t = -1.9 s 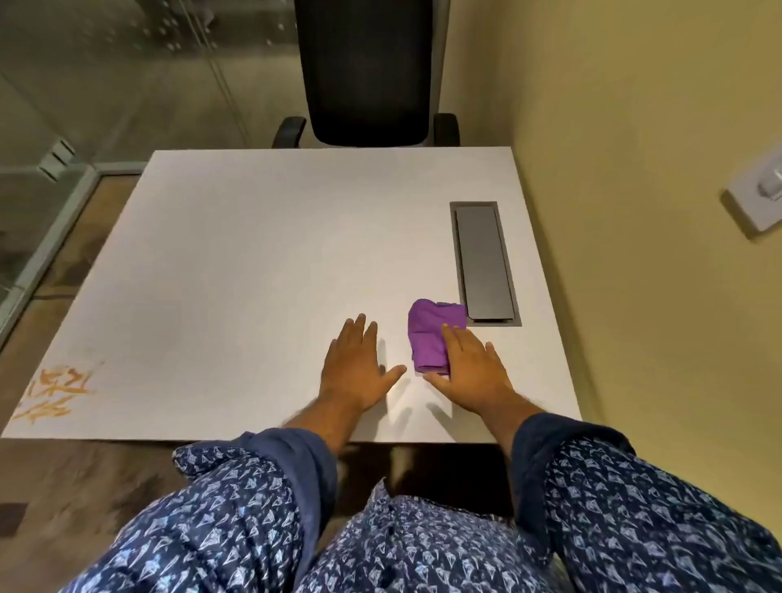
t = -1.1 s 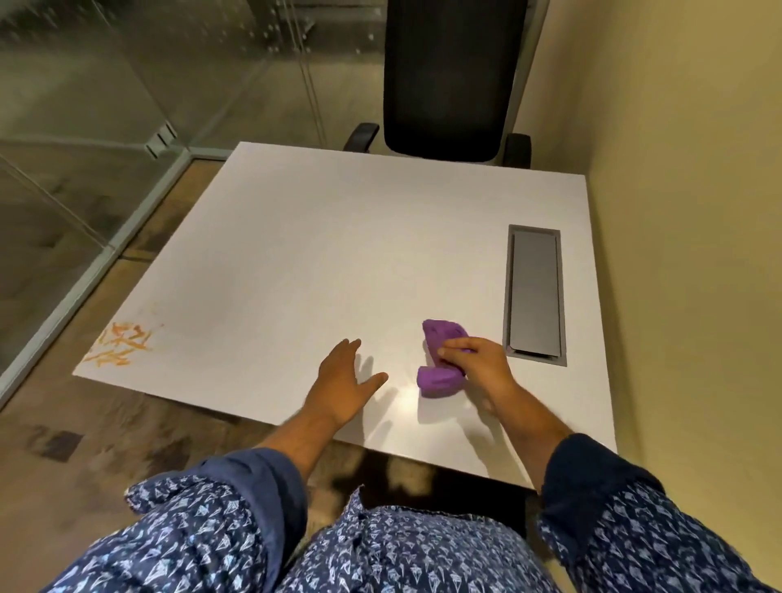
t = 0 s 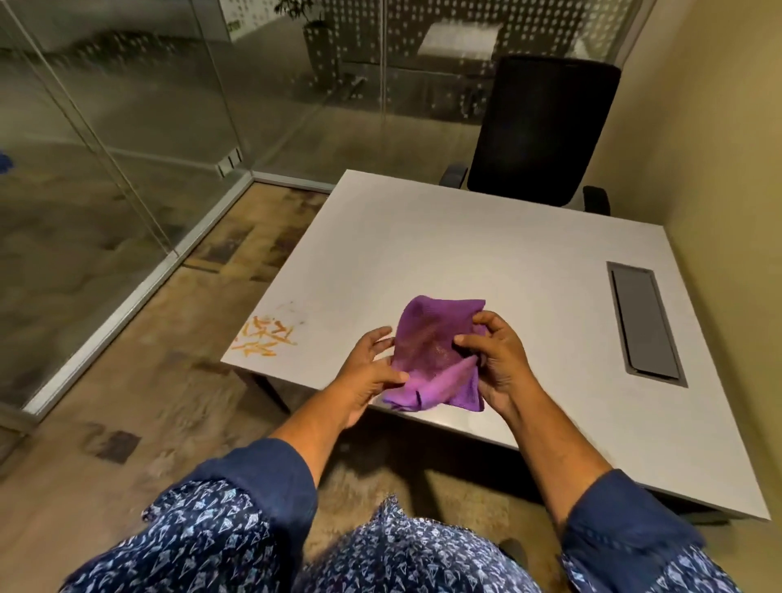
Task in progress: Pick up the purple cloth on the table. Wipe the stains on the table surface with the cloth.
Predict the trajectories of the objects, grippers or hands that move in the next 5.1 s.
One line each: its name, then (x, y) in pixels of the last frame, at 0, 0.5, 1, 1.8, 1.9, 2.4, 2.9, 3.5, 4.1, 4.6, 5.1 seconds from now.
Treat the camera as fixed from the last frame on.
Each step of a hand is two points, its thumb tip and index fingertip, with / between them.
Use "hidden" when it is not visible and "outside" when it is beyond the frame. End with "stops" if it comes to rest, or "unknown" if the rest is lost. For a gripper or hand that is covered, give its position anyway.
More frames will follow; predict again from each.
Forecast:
purple cloth: (436, 352) (373, 365) (332, 361) (309, 297) (304, 298) (285, 317) (339, 311) (345, 356) (341, 352) (320, 344) (306, 340)
left hand: (407, 383)/(393, 333) (335, 322)/(355, 328) (322, 368)/(335, 368) (289, 328)/(283, 309) (273, 330)/(269, 310) (210, 301)/(216, 284) (241, 263)/(254, 254) (282, 271)/(295, 267) (311, 280)/(328, 266) stops
right hand: (450, 348)/(461, 318) (367, 358)/(362, 327) (323, 350)/(320, 330) (311, 307)/(307, 285) (308, 309)/(305, 287) (286, 346)/(296, 334) (328, 338)/(333, 324) (309, 377)/(339, 370) (312, 355)/(337, 362) (297, 352)/(320, 349) (298, 342)/(313, 341)

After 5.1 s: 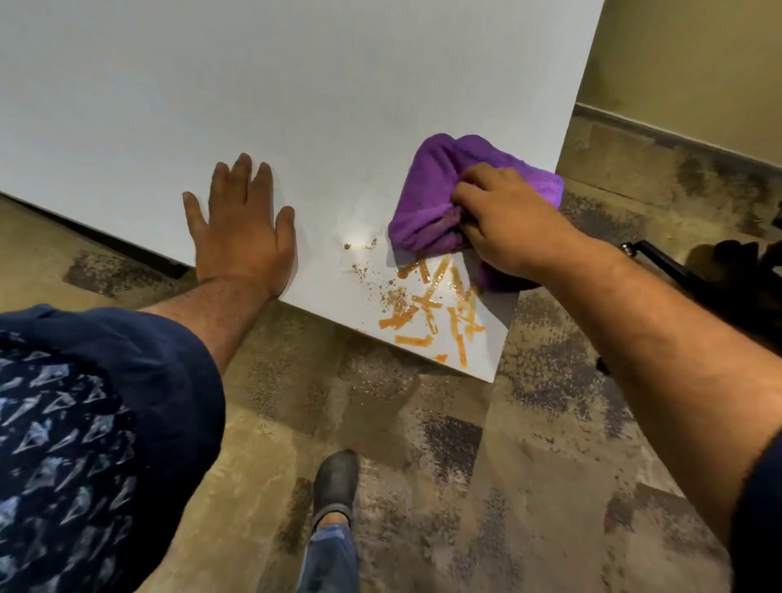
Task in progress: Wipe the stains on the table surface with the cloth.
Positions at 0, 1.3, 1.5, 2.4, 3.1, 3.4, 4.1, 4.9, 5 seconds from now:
purple cloth: (464, 202) (410, 305) (379, 286) (491, 206) (405, 239) (374, 238) (463, 254) (481, 167) (483, 153)
left hand: (279, 209)/(254, 167) (272, 208)/(271, 170) (268, 207)/(274, 178) (268, 200)/(279, 184) (266, 202)/(276, 181) (270, 209)/(280, 182) (263, 209)/(277, 182) stops
right hand: (462, 224)/(453, 201) (383, 307)/(420, 249) (352, 286)/(388, 230) (475, 245)/(473, 208) (384, 271)/(375, 215) (349, 262)/(327, 215) (445, 262)/(425, 229) (480, 185)/(478, 143) (477, 167)/(479, 128)

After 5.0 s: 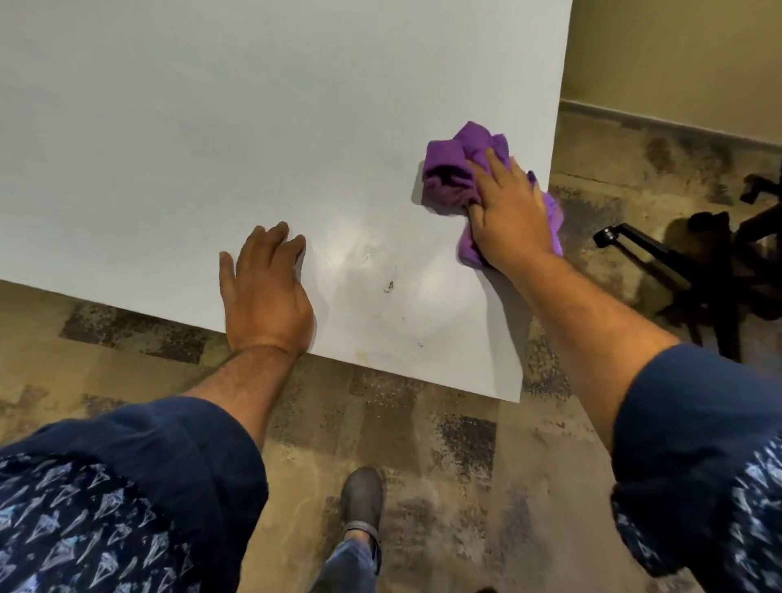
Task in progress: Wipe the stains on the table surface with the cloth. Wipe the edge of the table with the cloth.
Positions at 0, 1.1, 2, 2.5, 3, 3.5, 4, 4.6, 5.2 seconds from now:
purple cloth: (479, 186) (432, 417) (495, 393) (402, 377) (322, 418) (446, 385) (288, 397) (315, 343) (538, 393)
left hand: (284, 263)/(290, 240) (295, 274)/(308, 247) (329, 279)/(350, 253) (321, 291)/(347, 261) (318, 294)/(344, 266) (315, 285)/(346, 263) (310, 282)/(344, 263) (321, 291)/(344, 263) (326, 297)/(348, 250)
right hand: (476, 201)/(472, 162) (432, 441)/(428, 401) (465, 409)/(498, 393) (367, 386)/(403, 367) (322, 426)/(346, 418) (392, 385)/(438, 378) (269, 417)/(294, 398) (299, 378)/(308, 345) (531, 435)/(559, 398)

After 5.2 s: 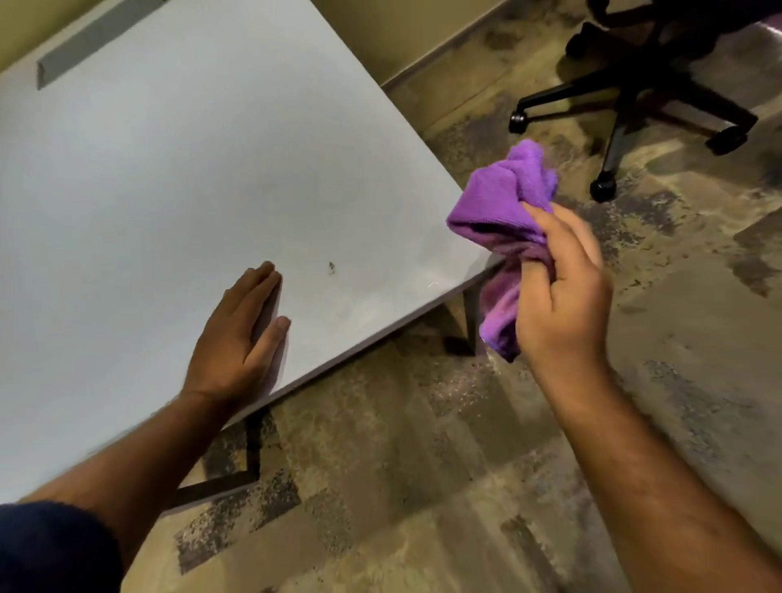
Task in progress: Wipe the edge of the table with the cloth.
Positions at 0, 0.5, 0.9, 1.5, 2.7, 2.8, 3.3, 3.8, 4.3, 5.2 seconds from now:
purple cloth: (505, 226) (451, 226) (340, 237) (375, 272) (499, 183) (476, 172) (464, 173) (459, 157) (456, 176) (438, 151)
left hand: (282, 316)/(274, 269) (273, 306)/(267, 265) (273, 306)/(266, 268) (271, 303)/(268, 268) (399, 213)/(352, 183) (399, 214)/(354, 182) (408, 188)/(366, 156) (403, 177)/(372, 119) (414, 173)/(369, 124) (406, 180)/(359, 145)
right hand: (534, 265)/(523, 213) (475, 231)/(456, 210) (337, 264)/(316, 258) (377, 315)/(341, 297) (500, 182)/(491, 164) (482, 172)/(471, 156) (472, 181)/(462, 161) (461, 165)/(455, 144) (460, 190)/(465, 170) (458, 158)/(430, 139)

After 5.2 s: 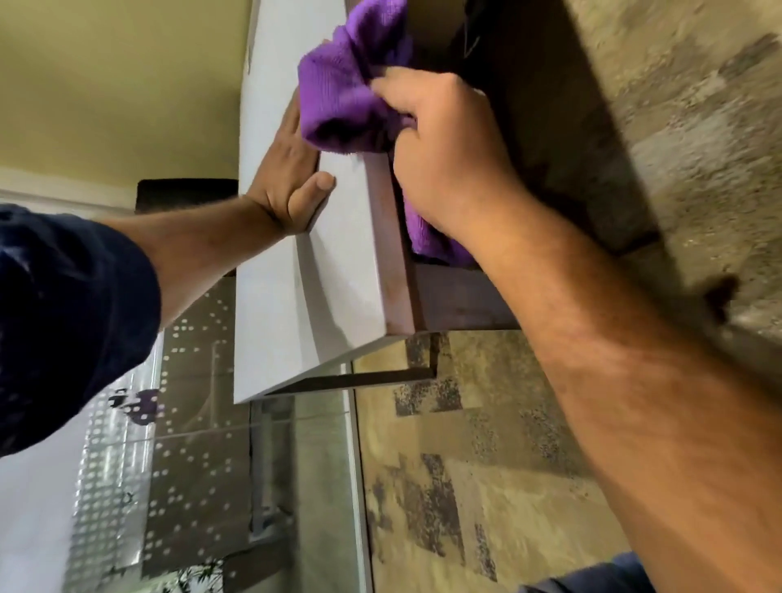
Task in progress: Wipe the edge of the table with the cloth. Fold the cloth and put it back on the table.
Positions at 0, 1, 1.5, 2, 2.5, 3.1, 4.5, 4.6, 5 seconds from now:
purple cloth: (364, 110) (368, 106) (412, 323) (173, 172) (285, 285) (10, 319) outside outside outside
left hand: (353, 162)/(341, 100) (356, 160)/(354, 82) (332, 165)/(307, 82) (271, 382)/(269, 302) (297, 440)/(263, 349) (116, 367)/(172, 349) outside outside outside
right hand: (396, 111)/(359, 86) (417, 136)/(378, 102) (470, 317)/(409, 296) (184, 187)/(166, 139) (288, 343)/(276, 304) outside/(18, 263) outside outside outside

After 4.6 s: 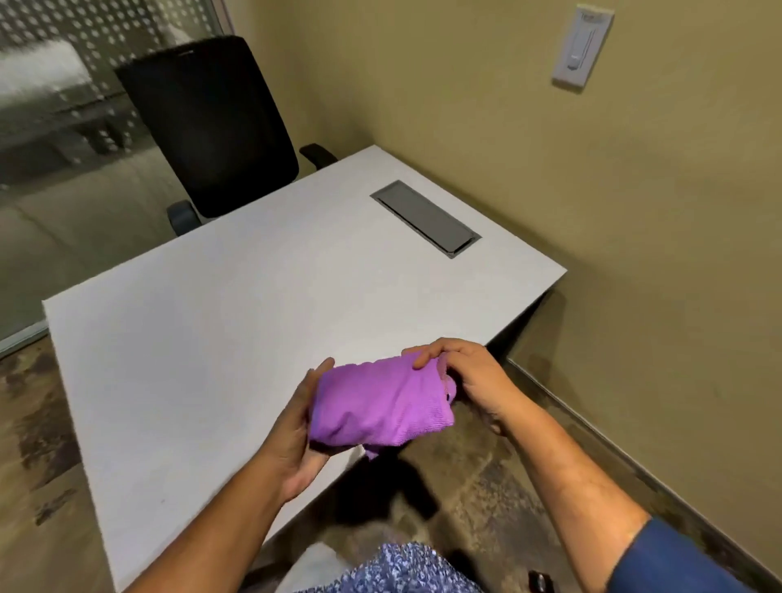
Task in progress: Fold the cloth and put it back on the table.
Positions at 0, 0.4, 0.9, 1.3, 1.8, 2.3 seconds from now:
purple cloth: (381, 401) (406, 306) (437, 241) (447, 244) (447, 258) (449, 254)
left hand: (333, 371)/(353, 369) (385, 302)/(371, 279) (409, 222)/(390, 213) (448, 248)/(412, 265) (468, 272)/(442, 278) (477, 268)/(444, 273)
right hand: (445, 369)/(422, 374) (436, 317)/(432, 284) (456, 250)/(451, 222) (464, 250)/(446, 229) (464, 275)/(450, 264) (471, 259)/(456, 248)

